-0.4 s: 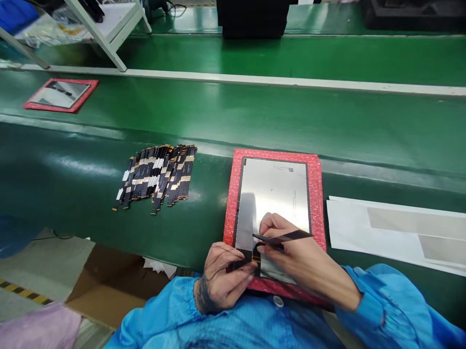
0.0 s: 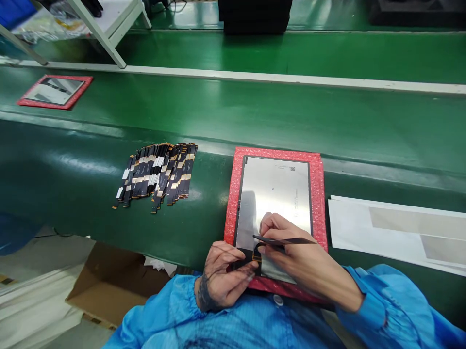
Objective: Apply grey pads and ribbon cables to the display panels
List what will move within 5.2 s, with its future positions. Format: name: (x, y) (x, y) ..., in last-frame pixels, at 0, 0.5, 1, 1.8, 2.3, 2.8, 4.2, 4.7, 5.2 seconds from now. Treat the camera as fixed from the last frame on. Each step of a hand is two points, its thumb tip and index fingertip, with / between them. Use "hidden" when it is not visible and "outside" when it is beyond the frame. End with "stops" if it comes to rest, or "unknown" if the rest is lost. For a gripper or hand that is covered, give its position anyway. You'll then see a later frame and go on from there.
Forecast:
display panel on red bubble wrap: (275, 208) (275, 208) (274, 222) (251, 202) (234, 94) (246, 84) stops
black ribbon cable: (260, 245) (259, 245) (264, 218) (243, 190) (231, 81) (242, 75) stops
black tweezers: (284, 240) (282, 241) (358, 234) hidden hidden (384, 229) outside outside outside
left hand: (247, 271)/(257, 266) (248, 272)/(259, 259) (229, 236)/(226, 233) (193, 211)/(200, 197) (188, 65)/(189, 70) (199, 54)/(200, 48) (378, 236)/(420, 215) stops
right hand: (263, 245)/(266, 251) (263, 244)/(264, 251) (332, 221)/(329, 226) (289, 308)/(272, 280) unknown

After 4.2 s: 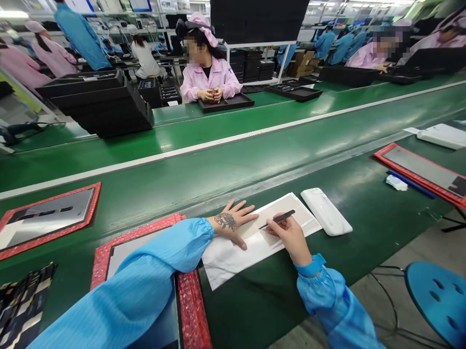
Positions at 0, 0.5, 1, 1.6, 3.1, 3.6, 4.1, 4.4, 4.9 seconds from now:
black tweezers: (279, 218) (279, 220) (277, 219) (265, 279) (212, 330) (218, 334) stops
grey rectangular pad: (253, 229) (253, 229) (253, 229) (231, 276) (161, 337) outside stops
left hand: (245, 248)/(259, 215) (245, 251)/(259, 215) (246, 250)/(259, 216) (250, 236)/(260, 219) outside/(126, 333) outside/(130, 335) outside/(132, 340) stops
right hand: (265, 218)/(273, 217) (266, 220)/(273, 221) (264, 218)/(270, 221) (250, 283)/(254, 278) (187, 339)/(202, 324) (194, 340)/(205, 335) stops

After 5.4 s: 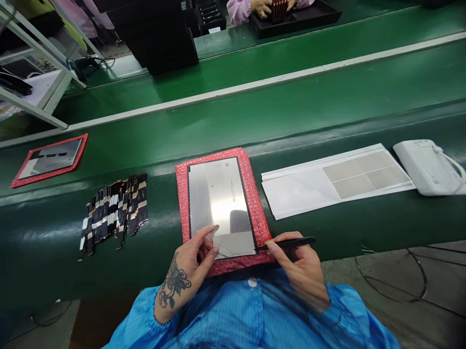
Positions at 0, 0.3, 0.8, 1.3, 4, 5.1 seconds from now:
black ribbon cable: hidden hidden hidden hidden (141, 219) (229, 199)
black tweezers: (288, 243) (288, 243) (288, 244) (288, 244) (288, 229) (227, 222)
left hand: (213, 246)/(218, 229) (214, 247)/(218, 230) (212, 249)/(218, 231) (215, 247)/(219, 229) (145, 228)/(144, 239) (210, 255)/(217, 242)
right hand: (268, 242)/(271, 243) (268, 242)/(271, 243) (268, 241)/(270, 243) (268, 242)/(270, 243) (261, 227)/(260, 231) (217, 223)/(215, 228)

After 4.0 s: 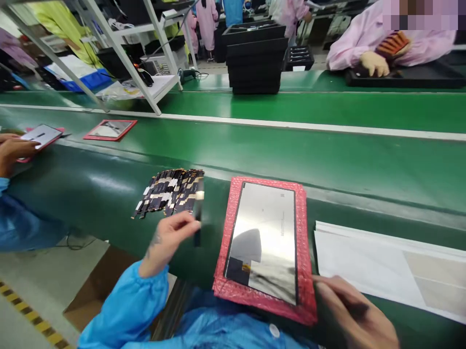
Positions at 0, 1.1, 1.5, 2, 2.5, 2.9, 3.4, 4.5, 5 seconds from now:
display panel on red bubble wrap: (265, 240) (265, 240) (265, 240) (265, 240) (265, 240) (265, 240) (265, 240) (258, 218) (267, 124)
black ribbon cable: (198, 211) (278, 232) (267, 235) (268, 235) (268, 235) (268, 237) (267, 235) (246, 209) (256, 122)
black tweezers: (349, 305) (269, 254) (259, 257) (259, 258) (259, 259) (258, 260) (258, 260) (307, 268) (329, 268)
grey rectangular pad: (271, 281) (271, 281) hidden hidden hidden hidden hidden (231, 248) (215, 142)
left hand: (200, 221)/(193, 230) (239, 278)/(251, 269) (237, 279)/(245, 277) (237, 279)/(245, 278) (237, 279)/(245, 278) (237, 279)/(245, 278) (238, 280)/(249, 271) (226, 209)/(218, 201) (233, 119)/(228, 119)
right hand: (312, 282)/(305, 285) (259, 249)/(253, 252) (252, 255)/(243, 257) (252, 257)/(243, 255) (252, 258)/(244, 258) (252, 259)/(244, 259) (251, 261)/(244, 258) (292, 258)/(284, 251) unknown

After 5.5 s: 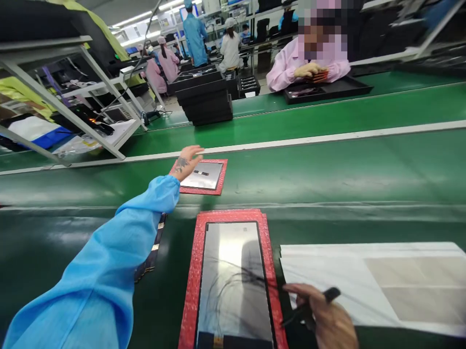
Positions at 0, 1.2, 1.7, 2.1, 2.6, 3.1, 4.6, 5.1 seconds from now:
black tweezers: (312, 306) outside outside outside outside (457, 324) (442, 314) outside
grey rectangular pad: hidden hidden hidden hidden (354, 307) (354, 307) (354, 307) (309, 312)
white backing sheet with grey pads: (379, 286) (388, 297) outside (395, 292) (373, 292) (384, 297) stops
left hand: (205, 156)/(207, 153) (321, 324)/(338, 289) (396, 348)/outside (322, 302)/(323, 267) (296, 265)/(306, 249) (363, 309)/(359, 259) (381, 312)/(368, 265) (352, 280)/(376, 273)
right hand: (327, 284)/(298, 289) outside outside/(406, 345) outside outside (438, 312)/(423, 299) (425, 301)/(417, 299) outside

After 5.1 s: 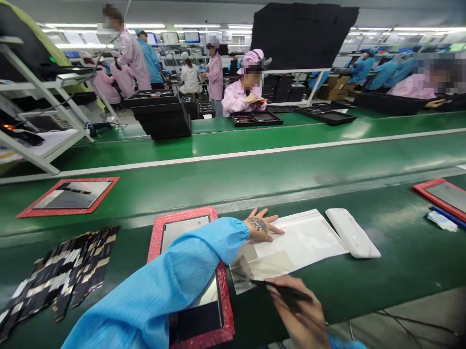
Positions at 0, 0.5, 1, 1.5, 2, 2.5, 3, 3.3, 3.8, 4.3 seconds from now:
black tweezers: (282, 289) (294, 274) (242, 281) (241, 292) (249, 314) (252, 317) stops
grey rectangular pad: (243, 269) (250, 259) (202, 272) (198, 290) (203, 316) stops
left hand: (271, 243)/(283, 235) (217, 247)/(209, 257) (176, 287)/(178, 290) (170, 303)/(162, 312) (174, 325)/(169, 346) (176, 325)/(174, 343) (177, 324)/(174, 341) stops
right hand: (270, 288)/(271, 284) (275, 268)/(288, 266) (226, 278)/(241, 271) (224, 294)/(235, 288) (234, 312)/(244, 310) (238, 313)/(244, 312) stops

